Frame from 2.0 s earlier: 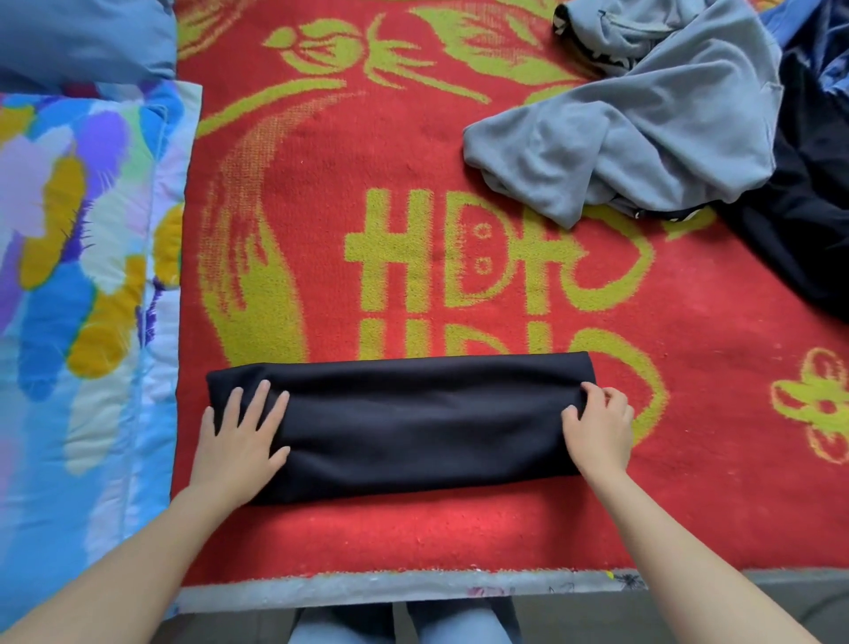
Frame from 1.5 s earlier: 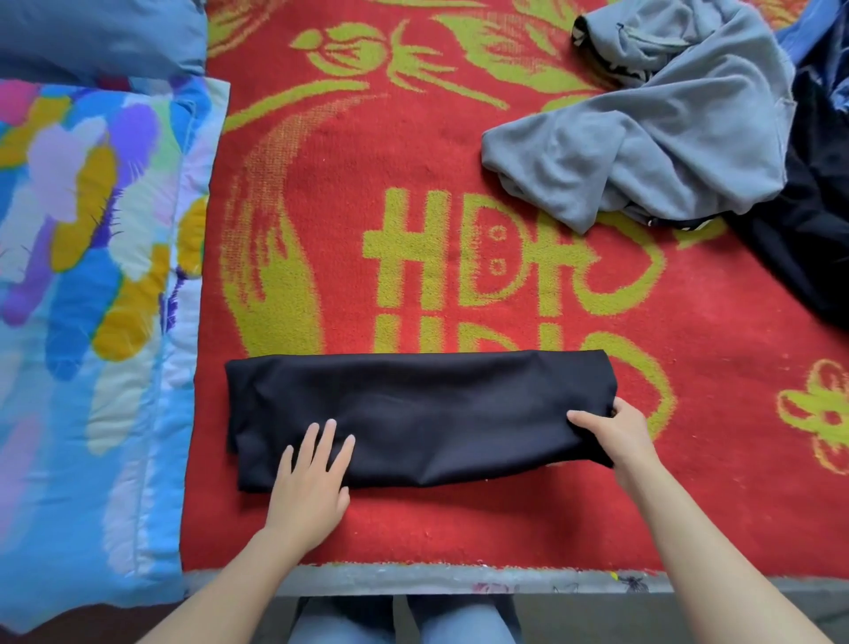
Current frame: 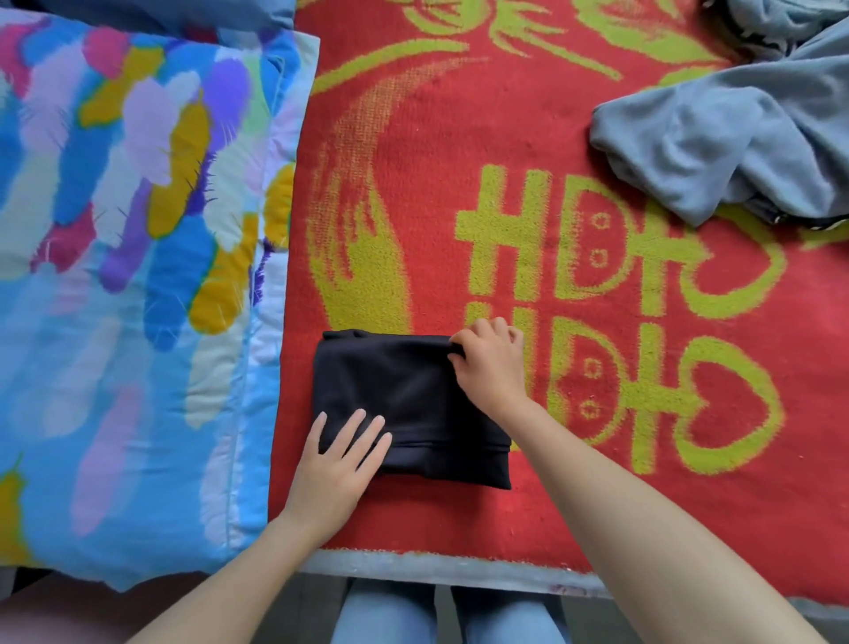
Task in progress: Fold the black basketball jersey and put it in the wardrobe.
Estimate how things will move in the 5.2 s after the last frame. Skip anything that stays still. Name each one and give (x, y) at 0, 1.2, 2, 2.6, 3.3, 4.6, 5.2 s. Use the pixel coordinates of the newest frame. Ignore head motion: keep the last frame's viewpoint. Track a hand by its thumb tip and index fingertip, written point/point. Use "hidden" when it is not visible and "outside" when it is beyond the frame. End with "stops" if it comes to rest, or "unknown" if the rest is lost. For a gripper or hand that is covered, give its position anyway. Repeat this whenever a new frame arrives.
black basketball jersey: (409, 405) (396, 500) hidden outside outside outside outside
left hand: (343, 448)/(374, 438) (310, 505)/(344, 461) unknown
right hand: (455, 347)/(457, 335) (486, 459)/(439, 440) unknown

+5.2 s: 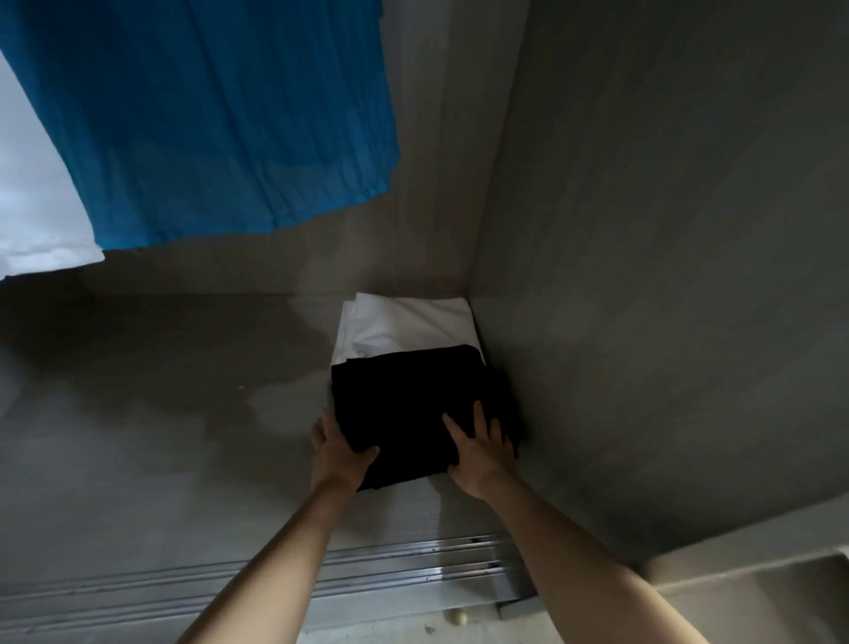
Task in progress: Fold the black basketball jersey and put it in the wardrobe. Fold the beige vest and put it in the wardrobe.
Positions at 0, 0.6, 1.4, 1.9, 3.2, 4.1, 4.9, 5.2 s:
black basketball jersey: (409, 412) (431, 337) hidden hidden hidden hidden hidden hidden
left hand: (374, 448)/(325, 406) (432, 554)/(429, 446) unknown
right hand: (450, 459)/(446, 407) (635, 609)/(560, 467) unknown

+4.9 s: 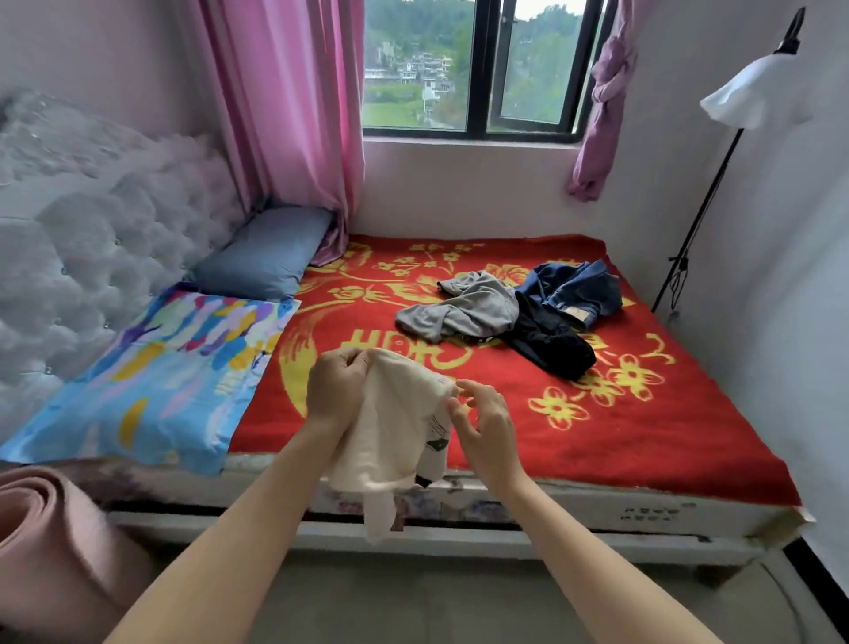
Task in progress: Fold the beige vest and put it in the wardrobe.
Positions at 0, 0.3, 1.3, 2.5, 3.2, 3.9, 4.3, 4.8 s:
beige printed vest: (391, 425) (371, 376) (400, 272) (357, 250) (362, 270) (445, 208) (433, 251) (415, 269)
left hand: (367, 347)/(375, 362) (346, 316)/(352, 336) (408, 259)/(401, 251) (342, 207)/(354, 196) (338, 268)/(339, 258) (417, 274)/(414, 278) (377, 229)/(375, 236) (358, 241)/(356, 231)
right hand: (448, 400)/(455, 382) (368, 442)/(389, 362) (409, 222)/(415, 232) (367, 218)/(363, 249) (365, 225)/(358, 212) (454, 124)/(453, 108) (541, 183)/(542, 174) (549, 231)/(546, 223)

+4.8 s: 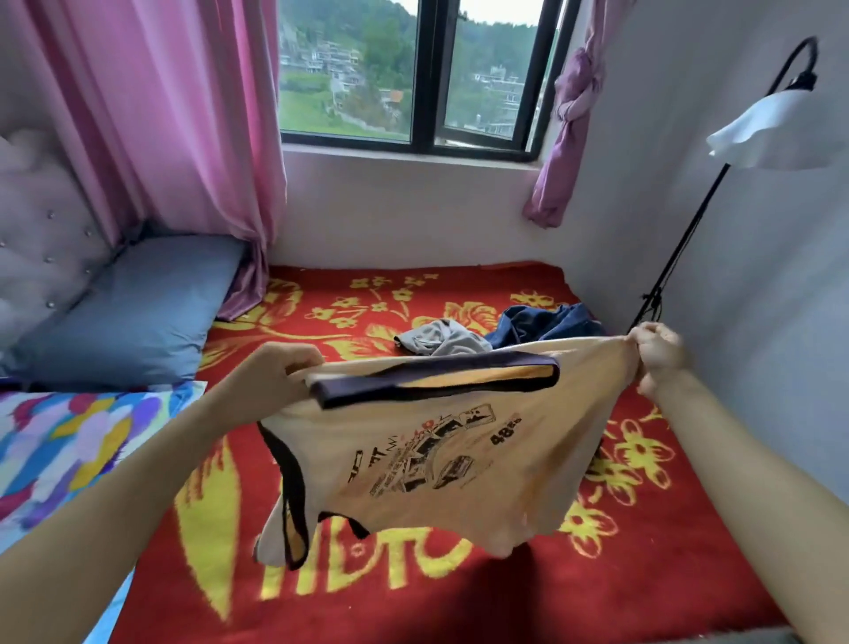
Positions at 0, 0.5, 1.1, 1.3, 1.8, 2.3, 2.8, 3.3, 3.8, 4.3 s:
beige printed vest: (444, 451) (389, 593) outside outside outside outside (300, 465) (293, 493) (299, 501) (302, 504)
left hand: (320, 384)/(320, 385) (447, 430)/(394, 443) outside outside unknown
right hand: (628, 340)/(633, 334) (433, 447)/(443, 468) (489, 367)/(487, 410) (607, 318)/(617, 340) (645, 405)/(654, 420) (506, 527)/(509, 539) (403, 308)/(395, 303) (377, 478)/(388, 464) (427, 565)/(449, 555) (458, 564)/(456, 568)

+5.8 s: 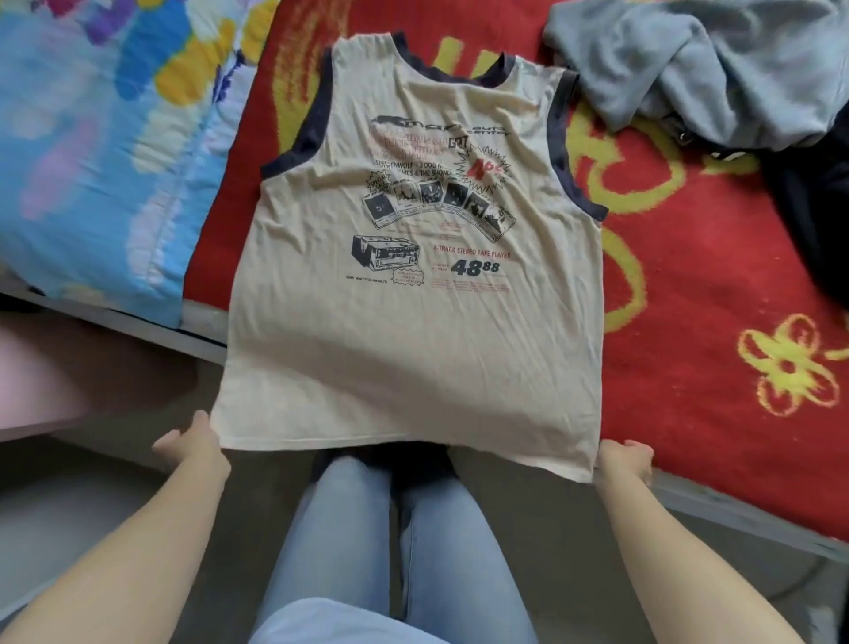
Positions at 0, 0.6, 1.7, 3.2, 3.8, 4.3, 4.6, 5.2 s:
beige printed vest: (418, 266) (415, 260) (431, 204) (424, 267) (430, 241) (435, 205) (429, 260) (428, 277)
left hand: (202, 418)/(200, 422) (254, 223)/(227, 221) (357, 45)/(363, 44) (348, 214)/(326, 216) (319, 106)/(318, 105) (311, 81)/(300, 88) (298, 226)/(298, 222) (297, 175)/(294, 180)
right hand: (606, 449)/(625, 446) (554, 240)/(578, 233) (535, 98)/(539, 54) (533, 258)/(532, 244) (596, 141)/(590, 143) (614, 141)/(616, 150) (580, 274)/(580, 266) (565, 214)/(562, 219)

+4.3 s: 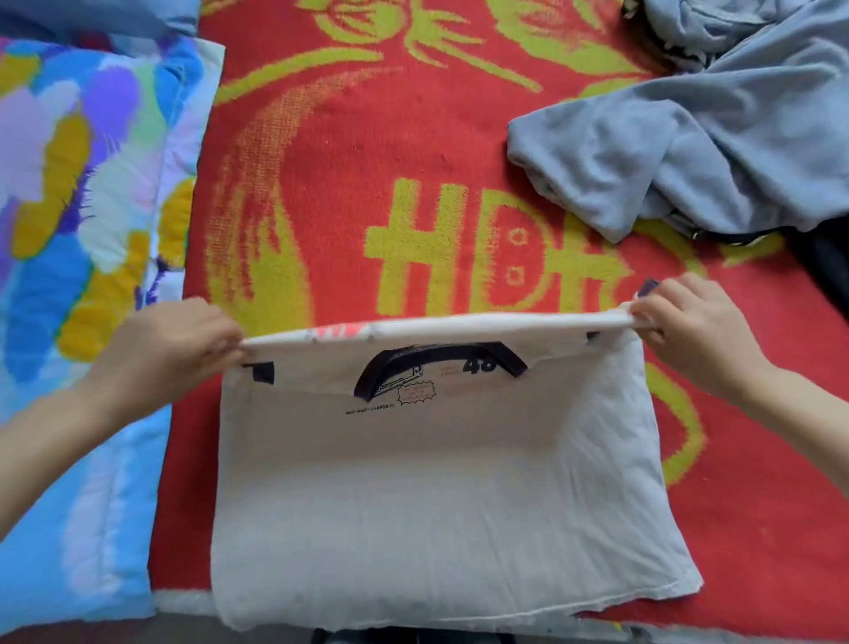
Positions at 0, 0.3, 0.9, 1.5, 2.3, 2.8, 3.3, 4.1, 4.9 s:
beige printed vest: (444, 458) (446, 488) (446, 489) (423, 409) (424, 426) (415, 428) (306, 427) (309, 424) (322, 449)
left hand: (249, 338)/(237, 341) (273, 486)/(272, 488) (258, 391)/(256, 401) (203, 370)/(208, 364) (290, 482)/(296, 450) (333, 485)/(337, 441) (170, 448)/(203, 443) (190, 549)/(195, 522) (255, 508)/(281, 474)
right hand: (642, 309)/(644, 311) (630, 449)/(626, 438) (584, 357)/(582, 362) (648, 357)/(649, 346) (610, 436)/(655, 418) (581, 399)/(593, 414) (299, 484)/(308, 431) (391, 520)/(367, 486) (418, 472)/(386, 469)

